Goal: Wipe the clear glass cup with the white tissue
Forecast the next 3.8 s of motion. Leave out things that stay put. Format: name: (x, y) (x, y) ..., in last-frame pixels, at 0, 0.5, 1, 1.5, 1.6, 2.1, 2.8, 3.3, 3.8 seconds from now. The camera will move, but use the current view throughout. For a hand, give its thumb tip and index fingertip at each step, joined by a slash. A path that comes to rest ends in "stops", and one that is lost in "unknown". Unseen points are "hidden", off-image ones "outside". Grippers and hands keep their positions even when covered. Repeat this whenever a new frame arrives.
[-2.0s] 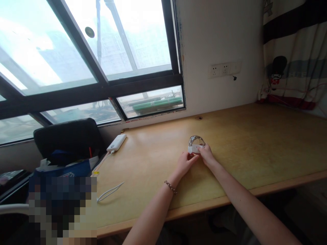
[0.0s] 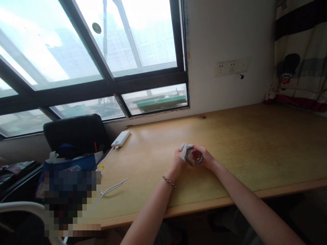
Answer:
clear glass cup: (195, 157) (199, 143) (194, 143) (192, 145) (192, 145) (190, 148) (190, 149) (190, 143) (187, 145)
white tissue: (184, 151) (198, 157) (191, 151) (189, 151) (189, 150) (187, 151) (185, 147) (185, 147) (182, 146)
left hand: (188, 146)/(191, 150) (194, 150)/(196, 155) (185, 145)/(190, 147) (186, 145)/(190, 144) (185, 145)/(189, 144) (183, 145)/(187, 145) (181, 145)/(188, 144) (185, 146)/(186, 140) (181, 145)/(184, 144)
right hand: (194, 145)/(192, 152) (205, 138)/(201, 142) (196, 142)/(198, 140) (193, 146)/(198, 142) (193, 146)/(197, 143) (192, 146)/(197, 148) (195, 144)/(192, 146) (195, 144)/(193, 145) (191, 146)/(191, 150)

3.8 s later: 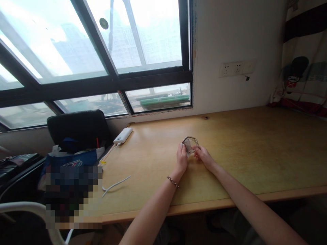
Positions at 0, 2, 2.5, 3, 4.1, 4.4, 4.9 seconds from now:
clear glass cup: (190, 145) (197, 144) (200, 142) (194, 145) (194, 143) (200, 141) (197, 143)
white tissue: (184, 146) hidden (195, 144) (187, 140) (187, 142) (195, 144) (190, 140)
right hand: (194, 146)/(193, 149) (195, 149)/(200, 138) (204, 140)/(205, 139) (196, 147)/(200, 143) (199, 144)/(199, 144) (201, 143)/(203, 143) (199, 144)/(204, 142)

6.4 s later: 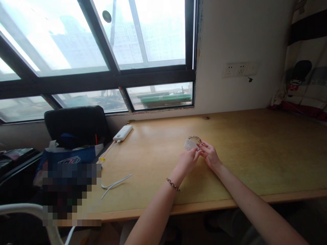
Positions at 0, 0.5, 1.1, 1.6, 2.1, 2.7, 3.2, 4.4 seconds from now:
clear glass cup: (195, 144) (193, 146) (194, 145) (197, 142) (188, 145) (191, 145) (197, 147) (202, 145)
white tissue: (191, 144) (189, 140) (190, 139) (189, 141) (184, 146) (186, 143) (185, 141) (197, 142)
left hand: (202, 152)/(200, 152) (196, 148)/(193, 144) (197, 149)/(194, 143) (193, 146)/(195, 152) (182, 139)/(188, 140) (187, 142)/(188, 139) (186, 147)/(185, 136) (197, 149)/(198, 141)
right hand: (201, 145)/(199, 141) (198, 147)/(196, 142) (200, 145)/(199, 140) (199, 146)/(202, 137) (197, 153)/(190, 147) (201, 143)/(196, 145) (204, 141)/(203, 145) (209, 142)/(210, 142)

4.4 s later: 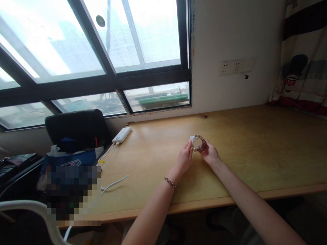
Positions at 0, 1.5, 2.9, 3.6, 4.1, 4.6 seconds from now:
white tissue: (193, 141) (197, 144) (195, 145) (194, 145) (194, 148) (192, 147)
left hand: (193, 148)/(194, 140) (209, 163)/(207, 147) (198, 154)/(204, 149) (190, 150)/(195, 143) (200, 157)/(207, 152) (197, 155)/(205, 148)
right hand: (205, 140)/(206, 140) (204, 141)/(198, 142) (208, 139)/(204, 141) stops

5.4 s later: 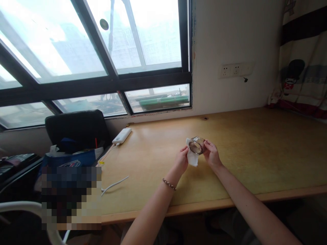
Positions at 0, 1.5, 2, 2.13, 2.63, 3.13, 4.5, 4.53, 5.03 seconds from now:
clear glass cup: (197, 146) (186, 150) (186, 149) (187, 149) (185, 149) (184, 149) (188, 144) (189, 144) (196, 143)
white tissue: (192, 155) (182, 150) (183, 143) (185, 143) (179, 149) (179, 145) (181, 157) (182, 158) (192, 156)
left hand: (192, 148)/(194, 146) (180, 142)/(187, 144) (186, 146)/(184, 142) (186, 145)/(185, 141) (179, 143)/(184, 144) (179, 142)/(183, 143) (184, 147)/(188, 148) (185, 148)/(189, 149) (191, 148)/(192, 150)
right hand: (204, 142)/(205, 147) (188, 161)/(187, 157) (190, 153)/(186, 152) (190, 153)/(187, 153) (189, 158)/(184, 154) (187, 158)/(184, 151) (189, 155)/(189, 153) (189, 154)/(190, 151) (200, 144)/(199, 144)

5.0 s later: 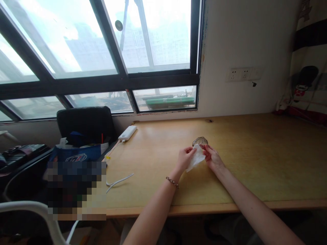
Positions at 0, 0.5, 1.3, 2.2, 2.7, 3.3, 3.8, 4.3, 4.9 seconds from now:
clear glass cup: (201, 144) (195, 151) (193, 146) (193, 147) (200, 146) (227, 130) (234, 127) (234, 126) (236, 126)
white tissue: (197, 157) (189, 153) (187, 157) (188, 156) (190, 158) (193, 156) (194, 157) (193, 158) (191, 153)
left hand: (197, 149)/(197, 152) (192, 149)/(191, 149) (192, 153)/(192, 156) (188, 145)/(192, 153) (192, 146)/(195, 155) (195, 146)/(197, 155) (195, 146)/(198, 156) (194, 147)/(197, 157) (199, 153)/(193, 147)
right hand: (205, 146)/(204, 145) (198, 151)/(197, 153) (195, 156)/(193, 154) (197, 155)/(193, 148) (198, 152)/(200, 149) (227, 135)/(229, 132) (233, 131)/(235, 129) (237, 130)/(234, 128) (196, 144)/(197, 144)

